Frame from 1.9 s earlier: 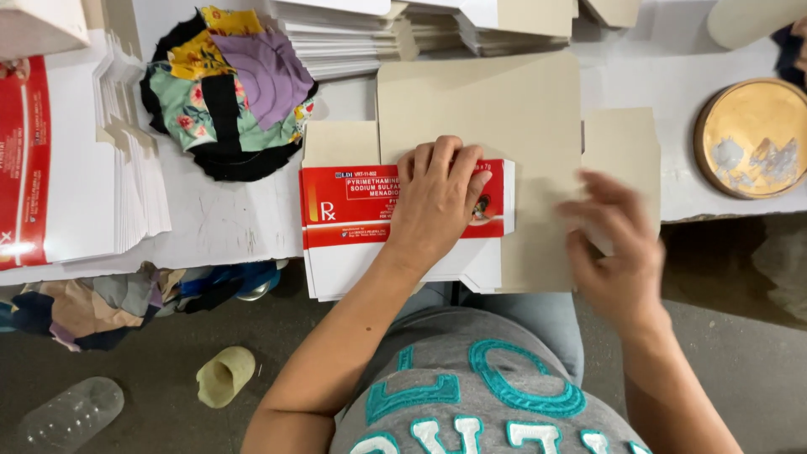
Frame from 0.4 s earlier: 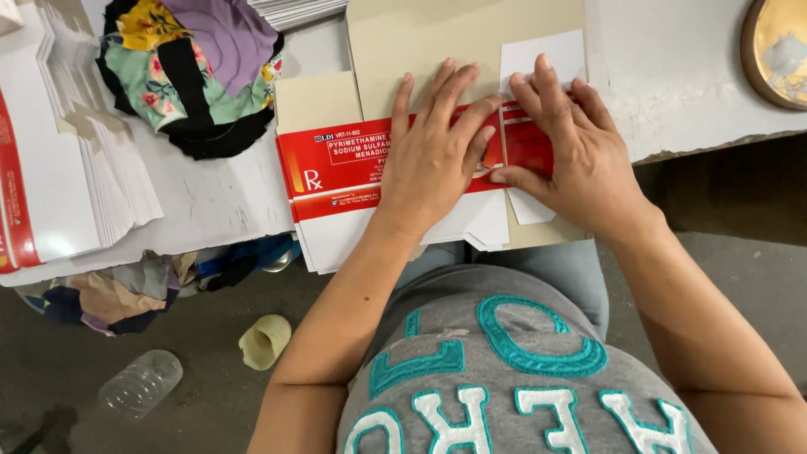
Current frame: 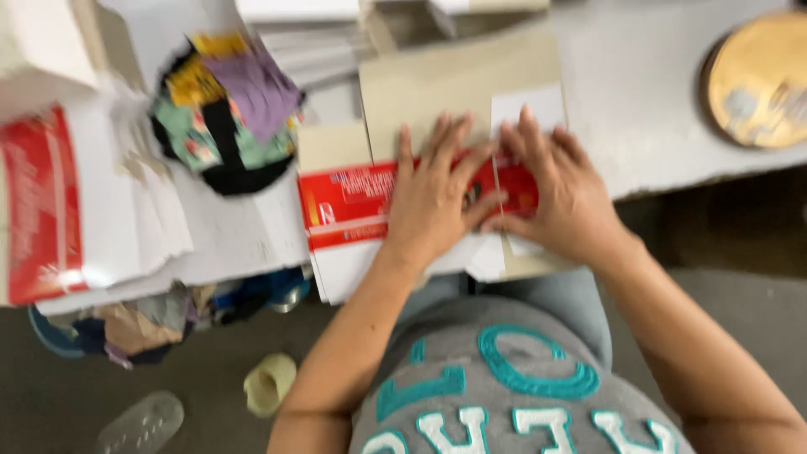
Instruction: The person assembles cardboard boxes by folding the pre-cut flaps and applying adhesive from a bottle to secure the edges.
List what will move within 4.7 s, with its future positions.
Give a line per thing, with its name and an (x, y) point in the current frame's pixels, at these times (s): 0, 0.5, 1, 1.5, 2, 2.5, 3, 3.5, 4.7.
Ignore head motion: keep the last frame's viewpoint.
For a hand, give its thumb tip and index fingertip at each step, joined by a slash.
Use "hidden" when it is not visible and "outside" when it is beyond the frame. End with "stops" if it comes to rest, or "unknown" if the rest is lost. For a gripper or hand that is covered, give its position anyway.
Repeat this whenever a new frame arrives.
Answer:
red and white medicine carton: (340, 8) outside (461, 166) (449, 165) (450, 167) (457, 168) (459, 167) (480, 170) (467, 174)
left hand: (505, 198)/(489, 143) (508, 201)/(496, 133) (440, 163)/(421, 100) (237, 149)/(224, 110) (364, 192)/(321, 139) (364, 188)/(320, 138) (365, 184)/(336, 132) (480, 168)/(461, 140) (486, 163)/(466, 137)
right hand: (485, 231)/(528, 111) (460, 14)/outside (501, 230)/(504, 137) (467, 202)/(483, 124) (464, 236)/(492, 127) (463, 239)/(485, 131) (466, 227)/(489, 128) (472, 240)/(508, 131) (695, 164)/(749, 119)

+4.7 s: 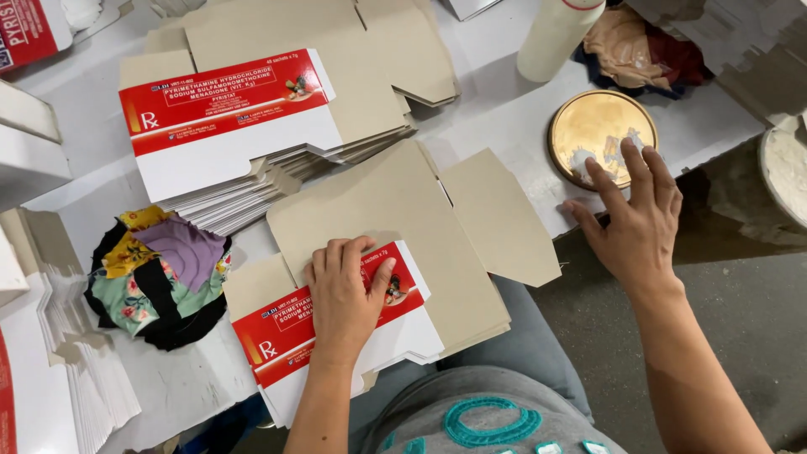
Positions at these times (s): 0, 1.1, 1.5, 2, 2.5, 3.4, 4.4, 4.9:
red and white medicine carton: (385, 271) (355, 255) (354, 257) (357, 257) (354, 257) (358, 257) (337, 272) (338, 269)
left hand: (393, 261)/(371, 243) (372, 259)/(357, 240) (370, 260)/(356, 242) (373, 261)/(359, 245) (370, 263)/(356, 245) (373, 261)/(360, 244) (367, 266)/(351, 242) (302, 298)/(263, 264)
right hand: (570, 208)/(589, 167) (401, 255)/(370, 242) (430, 291)/(394, 281) (436, 303)/(405, 299) (419, 274)/(376, 258) (492, 235)/(504, 193) (391, 271)/(366, 231) (388, 272)/(376, 218)

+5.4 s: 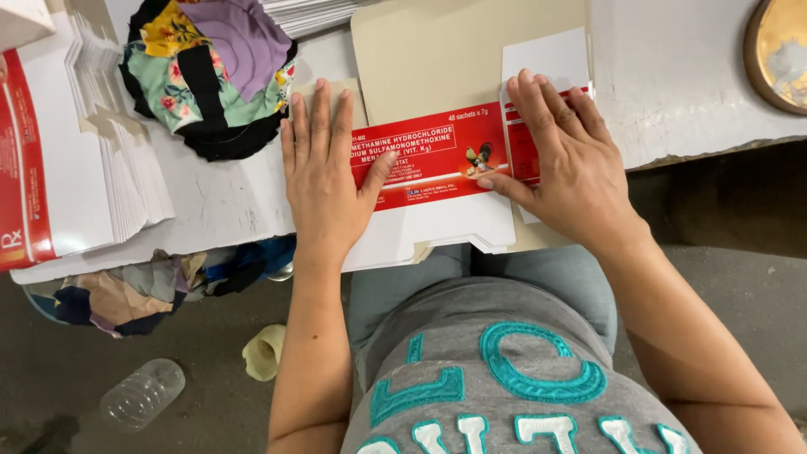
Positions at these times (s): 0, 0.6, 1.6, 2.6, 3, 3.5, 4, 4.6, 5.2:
red and white medicine carton: outside outside (462, 126) (451, 114) (445, 118) (445, 123) (464, 125) (472, 130) (461, 120)
left hand: (395, 154)/(345, 93) (398, 164)/(344, 98) (353, 146)/(307, 87) (457, 126)/(453, 92) (463, 126)/(454, 100) (464, 125)/(457, 102) (470, 128)/(464, 108) (468, 132)/(460, 114) (470, 123)/(462, 104)
right hand: (478, 183)/(527, 76) (506, 83)/outside (494, 243)/(492, 168) (467, 210)/(505, 73) (482, 173)/(489, 114) (480, 202)/(488, 140) (569, 206)/(592, 160) (719, 123)/(770, 85) (606, 149)/(629, 111)

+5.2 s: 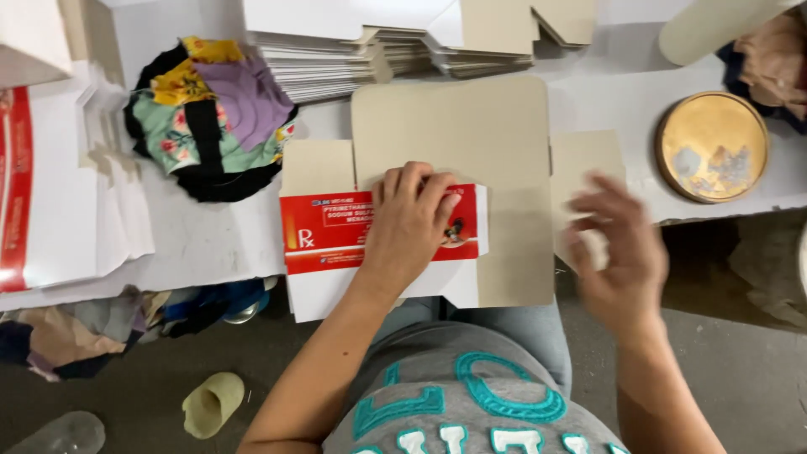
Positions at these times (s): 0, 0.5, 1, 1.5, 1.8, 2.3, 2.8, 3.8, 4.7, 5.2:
red and white medicine carton: (451, 199) (441, 196) (444, 200) (446, 203) (427, 204) (414, 200) (414, 200) (410, 224) hidden hidden
red and white medicine carton: (416, 18) (416, 18) (416, 18) (416, 18) (416, 18) hidden hidden (424, 91) (437, 189) (456, 186)
left hand: (455, 198)/(448, 182) (448, 200)/(445, 179) (448, 198)/(443, 183) (446, 199)/(441, 183) (441, 201)/(436, 185) (444, 202)/(436, 186) (460, 206)/(437, 181) (472, 252)/(468, 178) (347, 210)/(313, 161) (383, 209)/(361, 157)
right hand: (568, 227)/(583, 198) (484, 218)/(464, 189) (500, 277)/(472, 253) (563, 256)/(564, 228) (554, 253)/(586, 196) (461, 246)/(487, 172) (442, 283)/(489, 167) (478, 163)/(443, 105) (447, 272)/(483, 185) (456, 272)/(493, 185)

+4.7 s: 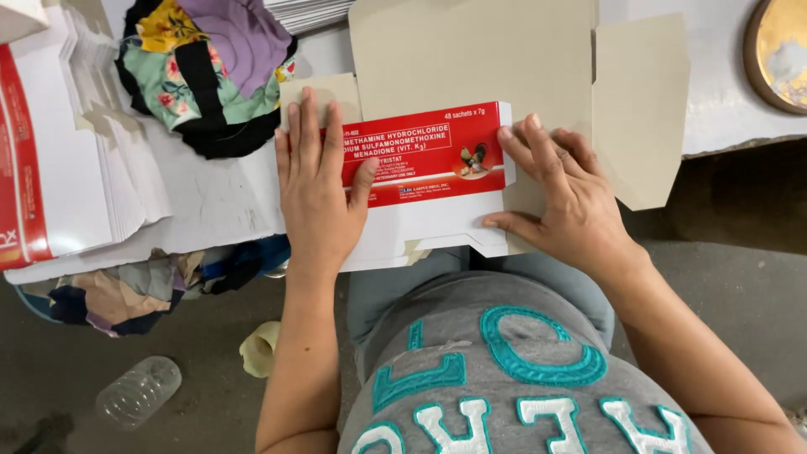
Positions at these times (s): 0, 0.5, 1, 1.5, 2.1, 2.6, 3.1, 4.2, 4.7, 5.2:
red and white medicine carton: (477, 126) (497, 122) (483, 133) (479, 124) (484, 120) (481, 120) (482, 124) (450, 136) stops
left hand: (370, 157)/(329, 100) (411, 154)/(384, 91) (489, 125)/(468, 104) (493, 119)/(470, 101) (494, 118)/(487, 93) (489, 120)/(485, 96) (488, 118)/(481, 99) (489, 126)/(482, 104) (517, 159)/(507, 98) (528, 195)/(517, 95)
right hand: (485, 225)/(535, 118) (495, 224)/(547, 118) (734, 123)/outside (746, 121)/(791, 85) (519, 165)/(519, 108) (507, 189)/(513, 135) (502, 232)/(515, 177) (532, 158)/(541, 97) (486, 218)/(545, 88) unknown

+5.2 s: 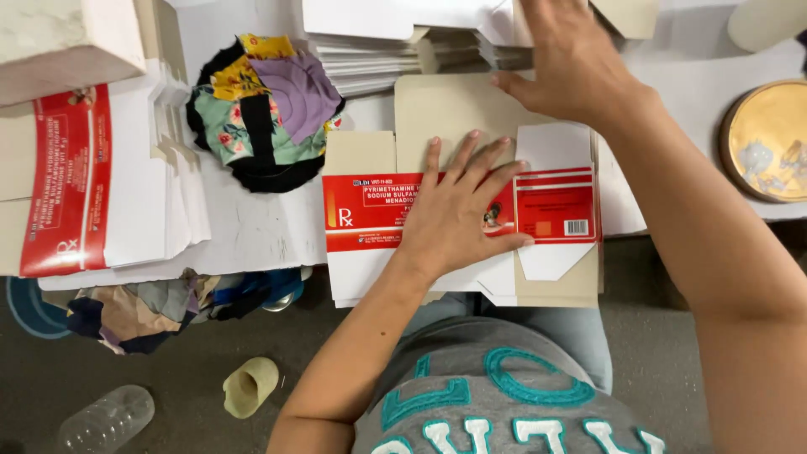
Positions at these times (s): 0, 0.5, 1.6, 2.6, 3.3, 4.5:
red and white medicine carton: (464, 193) hidden hidden (325, 203) stops
red and white medicine carton: hidden (477, 180) (505, 176) (509, 178) (512, 163) (495, 169)
left hand: (529, 246)/(521, 162) (479, 205)/(459, 133) (421, 189)/(379, 136) (503, 173)/(495, 150) (515, 169)/(497, 155) (517, 173)/(503, 154)

